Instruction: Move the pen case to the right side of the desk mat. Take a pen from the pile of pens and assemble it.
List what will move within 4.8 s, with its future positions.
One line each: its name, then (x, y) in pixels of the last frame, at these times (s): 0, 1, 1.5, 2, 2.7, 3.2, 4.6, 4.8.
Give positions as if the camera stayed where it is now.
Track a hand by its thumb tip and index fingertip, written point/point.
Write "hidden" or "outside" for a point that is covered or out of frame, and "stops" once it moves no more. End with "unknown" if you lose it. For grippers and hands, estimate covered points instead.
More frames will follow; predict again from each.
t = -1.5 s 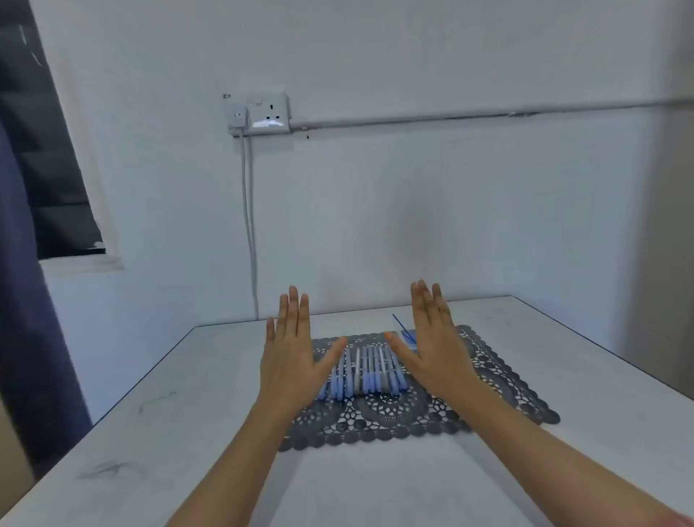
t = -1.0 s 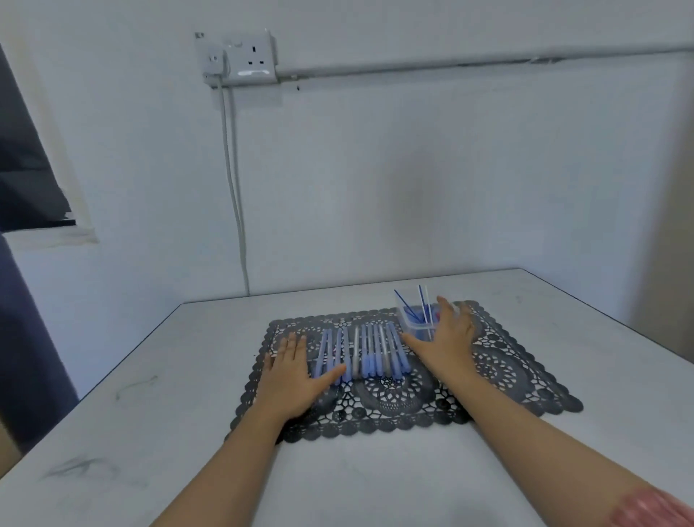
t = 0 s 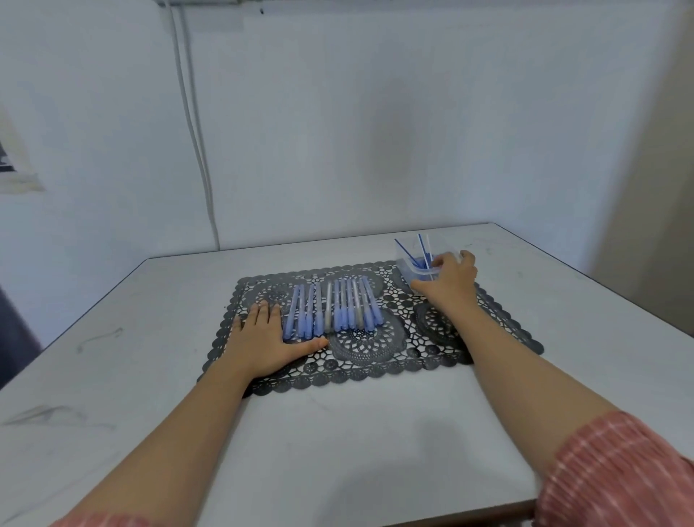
light blue ballpoint pen: (373, 302) hidden hidden (355, 322) (372, 290) (349, 291) (328, 295) (327, 296)
left hand: (324, 341)/(278, 302) (330, 344)/(325, 298) (330, 347)/(328, 298) (343, 346)/(348, 309) (340, 327)/(334, 289) (340, 304)/(332, 293) (307, 285)/(294, 319) (307, 289)/(293, 318)
right hand: (409, 281)/(433, 265) (333, 337)/(334, 294) (324, 327)/(326, 289) (349, 310)/(341, 309) (372, 296)/(368, 268) (341, 298)/(345, 283) (354, 292)/(352, 286) (355, 292)/(349, 288)

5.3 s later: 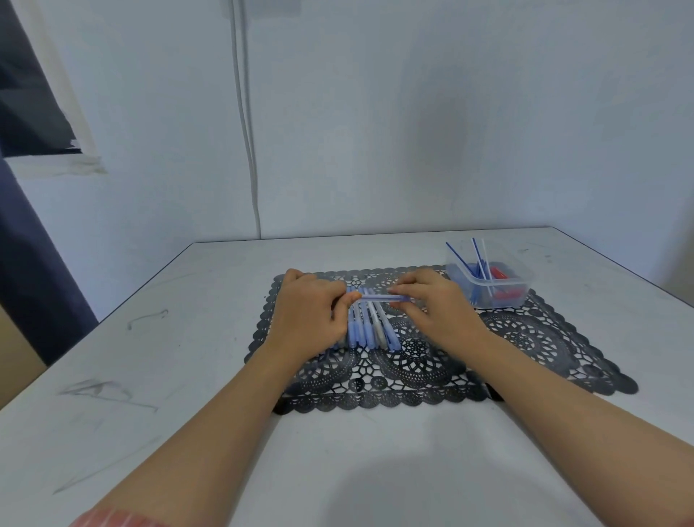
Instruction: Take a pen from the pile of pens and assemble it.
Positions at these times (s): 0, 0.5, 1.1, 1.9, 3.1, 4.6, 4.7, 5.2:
light blue ballpoint pen: (370, 297) (362, 295) (350, 281) (349, 280) (311, 277) (340, 283) (339, 283) (334, 285)
thin blue ink refill: hidden hidden hidden hidden (348, 269) (379, 284) (378, 283) (429, 301)
small blue pen end cap: hidden hidden (394, 282) (391, 285) (402, 316) (411, 319) stops
left hand: (350, 287)/(330, 311) (343, 286)/(324, 311) (330, 272)/(320, 289) (327, 268)/(318, 286) (304, 268)/(300, 290) (329, 275)/(321, 287) (328, 276)/(320, 286) (322, 278)/(316, 297)
right hand: (395, 300)/(389, 286) (396, 299)/(386, 284) (405, 285)/(391, 281) (400, 287)/(383, 281) (400, 314)/(397, 305) (417, 298)/(398, 279) (426, 300)/(399, 282) (438, 297)/(426, 302)

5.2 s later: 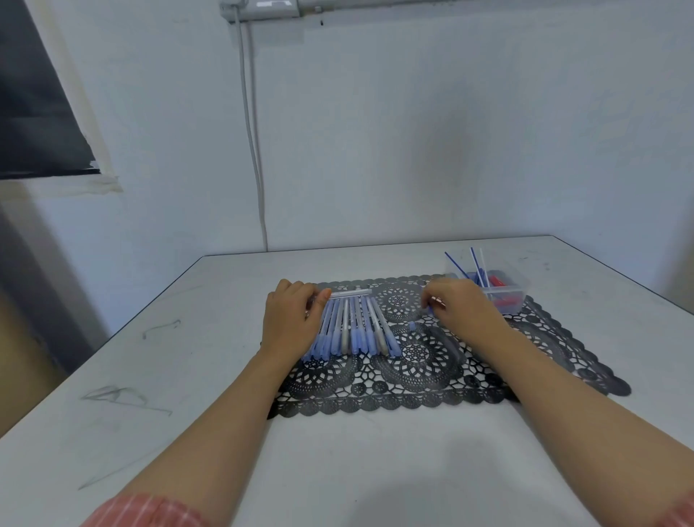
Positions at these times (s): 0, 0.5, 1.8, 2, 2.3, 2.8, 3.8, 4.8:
thin blue ink refill: (428, 309) (439, 319) (449, 318) (449, 318) (449, 318) (449, 318) hidden hidden
thin blue ink refill: (459, 267) (459, 267) (459, 267) (459, 267) (460, 263) (420, 217) (429, 271) (389, 289)
right hand: (437, 305)/(425, 310) (455, 317)/(436, 326) (470, 249)/(453, 248) (466, 259)/(466, 263) (465, 262)/(461, 265) (405, 210)/(397, 207) (437, 264)/(448, 253) (404, 283)/(414, 286)

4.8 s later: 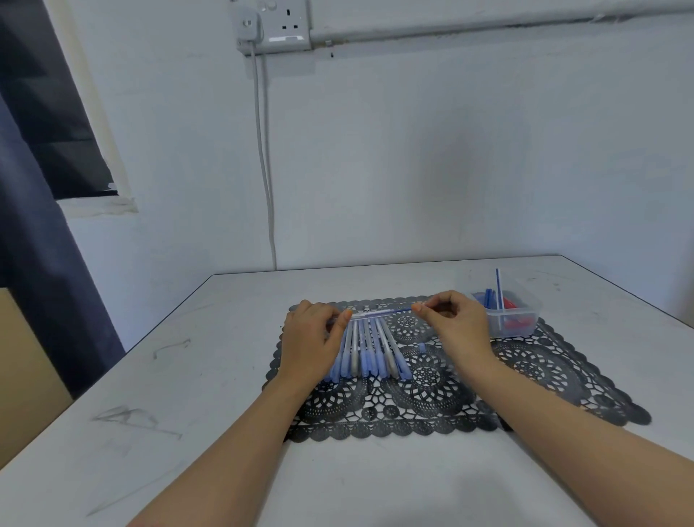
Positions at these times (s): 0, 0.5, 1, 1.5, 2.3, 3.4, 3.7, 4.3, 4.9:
light blue ballpoint pen: (357, 315) (362, 319) (364, 320) (364, 321) (362, 321) (366, 320) stops
thin blue ink refill: (399, 311) (380, 318) hidden hidden hidden hidden hidden hidden hidden
small blue pen end cap: (422, 348) hidden hidden hidden (416, 349) (404, 316) (405, 315) (403, 312) (408, 316)
left hand: (346, 309)/(340, 326) (351, 312)/(345, 328) (352, 313)/(346, 327) (354, 315)/(348, 326) (350, 315)/(341, 331) (355, 312)/(349, 329) (354, 314)/(351, 331) (357, 315)/(339, 344) (359, 312)/(341, 338)
right hand: (414, 305)/(424, 307) (426, 327)/(405, 305) (414, 324)/(404, 317) (407, 320)/(401, 315) (411, 346)/(408, 342) (407, 318)/(398, 308) (408, 315)/(399, 305) (406, 310)/(395, 303) (406, 306)/(413, 335)

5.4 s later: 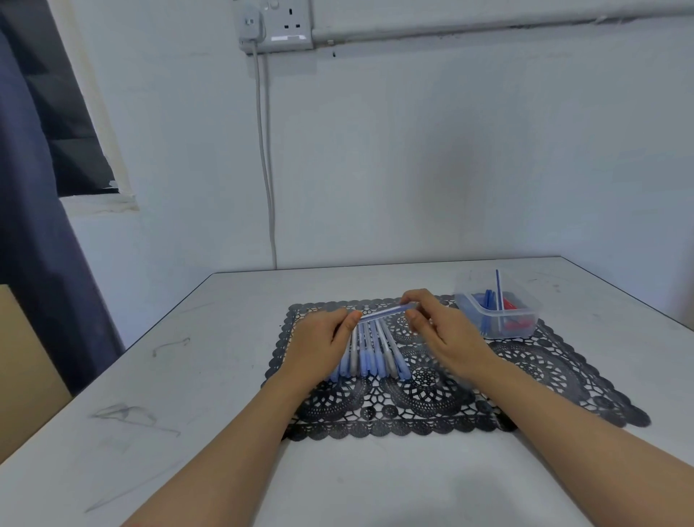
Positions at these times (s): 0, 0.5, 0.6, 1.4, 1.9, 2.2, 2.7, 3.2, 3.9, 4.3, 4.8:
light blue ballpoint pen: (372, 316) (368, 319) (366, 316) (368, 319) (329, 305) (283, 313) (281, 325) (276, 329) (273, 330) stops
light blue ballpoint pen: (396, 351) (396, 351) (396, 351) (396, 351) (396, 351) (396, 351) (397, 349) (405, 344) (417, 302) (400, 318) (376, 312)
small blue pen end cap: (413, 305) (407, 311) (408, 310) (410, 318) (357, 272) (295, 283) (288, 309) stops
left hand: (357, 311)/(339, 340) (355, 308)/(337, 334) (352, 307)/(336, 334) (361, 312)/(353, 324) (323, 309)/(323, 297) (285, 320)/(280, 320) (284, 333)/(276, 348) (271, 331)/(269, 339) (317, 310)/(310, 303) (391, 336)/(382, 318) (362, 313)/(360, 311)
right hand: (408, 310)/(400, 306) (403, 313)/(394, 313) (403, 314)/(392, 307) (408, 307)/(410, 329) (402, 327)/(400, 319) (394, 338)/(387, 331) (395, 342)/(389, 340) (403, 346)/(400, 349) (416, 315)/(410, 308) (384, 328)/(390, 317) (403, 312)/(404, 306)

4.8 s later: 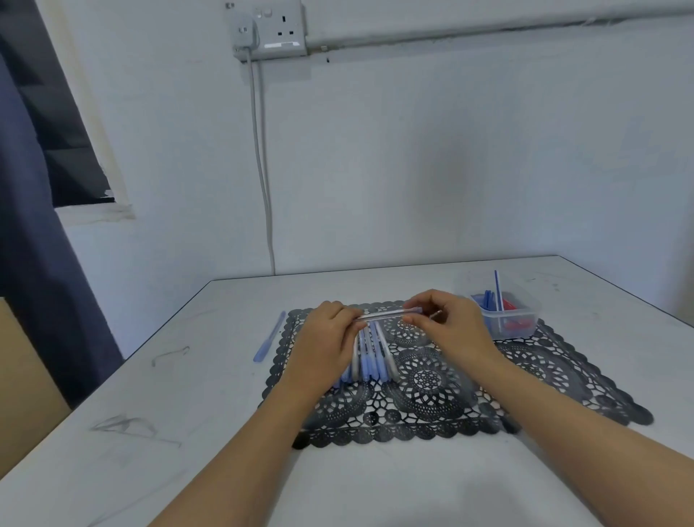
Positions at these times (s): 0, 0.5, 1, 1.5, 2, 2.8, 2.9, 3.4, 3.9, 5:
light blue ballpoint pen: (376, 316) (374, 324) (380, 330) (380, 332) (376, 328) (371, 323) (369, 322) (368, 327) (359, 324) (354, 318)
left hand: (363, 317)/(360, 315) (374, 320)/(359, 332) (372, 322)/(349, 352) (374, 327)/(346, 352) (369, 325)/(345, 347) (365, 321)/(341, 343) (362, 321)/(340, 343) (361, 322)/(335, 346) (354, 319)/(330, 342) (348, 317)/(325, 343)
right hand: (404, 315)/(404, 309) (407, 324)/(406, 319) (418, 340)/(406, 329) (413, 337)/(399, 322) (401, 328)/(392, 316) (413, 335)/(396, 311) (415, 330)/(397, 309) (411, 326)/(400, 326) (411, 307)/(399, 278) (423, 348)/(404, 349)

